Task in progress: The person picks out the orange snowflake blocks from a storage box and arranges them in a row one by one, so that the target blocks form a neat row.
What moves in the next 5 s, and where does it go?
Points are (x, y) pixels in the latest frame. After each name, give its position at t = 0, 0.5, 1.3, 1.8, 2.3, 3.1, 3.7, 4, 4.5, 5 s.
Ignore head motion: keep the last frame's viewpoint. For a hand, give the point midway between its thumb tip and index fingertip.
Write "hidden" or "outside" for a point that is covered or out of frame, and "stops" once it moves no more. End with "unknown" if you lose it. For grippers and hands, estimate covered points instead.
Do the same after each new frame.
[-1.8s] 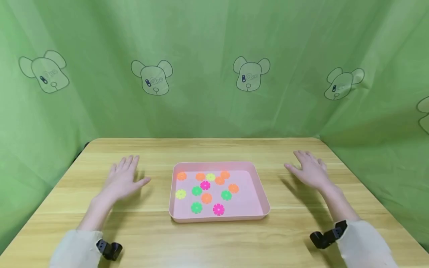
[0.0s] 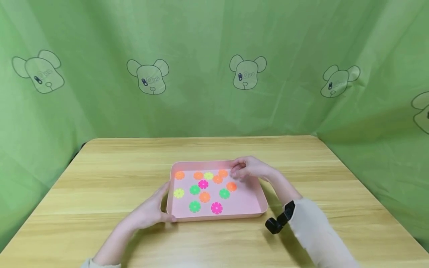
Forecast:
orange snowflake block: (231, 187) (231, 187) (231, 187) (232, 185) (231, 179) (255, 170) (269, 178) (268, 181) stops
right hand: (242, 171) (240, 178) (242, 185) (243, 183) (241, 177) (265, 168) (279, 176) (279, 178) stops

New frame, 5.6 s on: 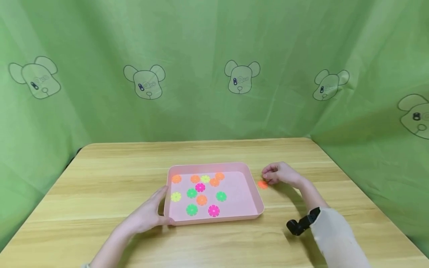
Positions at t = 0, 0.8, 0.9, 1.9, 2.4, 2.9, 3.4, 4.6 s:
right hand: (273, 174) (250, 156) (246, 157) (233, 172) (231, 174) (230, 176) (233, 178) (236, 170)

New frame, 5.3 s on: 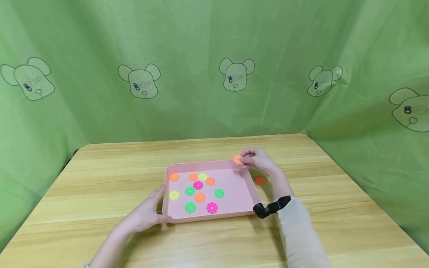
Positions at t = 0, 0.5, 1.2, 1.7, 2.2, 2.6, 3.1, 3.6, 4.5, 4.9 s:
orange snowflake block: (238, 159) (259, 161) (274, 175) (272, 178) stops
right hand: (250, 158) (271, 161) (286, 173) (283, 176) (283, 175) (282, 176) (283, 174) (272, 163) (232, 157) (223, 161)

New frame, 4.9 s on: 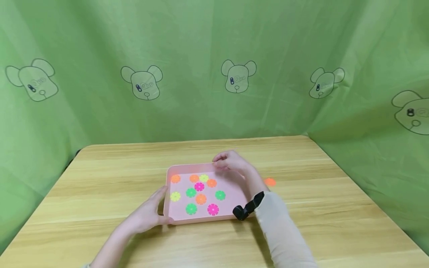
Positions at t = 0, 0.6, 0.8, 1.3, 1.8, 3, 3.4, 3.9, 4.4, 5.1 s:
orange snowflake block: (212, 183) (212, 183) (212, 183) (212, 183) (212, 183) (212, 178) (216, 172) (231, 166) (252, 165) (279, 172)
right hand: (224, 162) (221, 171) (222, 175) (223, 182) (224, 183) (225, 176) (229, 170) (243, 164) (266, 163) (291, 170)

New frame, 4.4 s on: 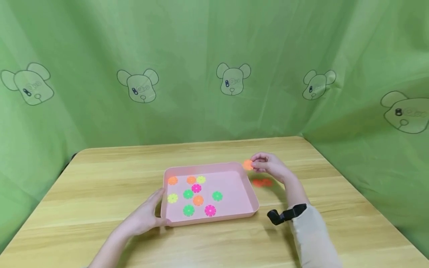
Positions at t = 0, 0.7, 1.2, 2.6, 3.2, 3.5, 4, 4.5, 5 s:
orange snowflake block: (248, 165) (274, 172) (280, 179) (276, 181) stops
right hand: (261, 163) (286, 170) (291, 176) (288, 178) (290, 174) (286, 168) (269, 157) (244, 155) (222, 165)

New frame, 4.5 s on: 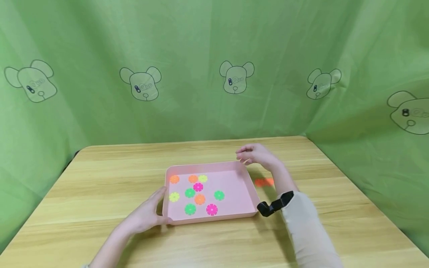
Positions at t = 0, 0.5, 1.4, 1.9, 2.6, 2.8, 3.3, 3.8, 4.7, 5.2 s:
right hand: (247, 154) (224, 164) (209, 183) (207, 191) (210, 197) stops

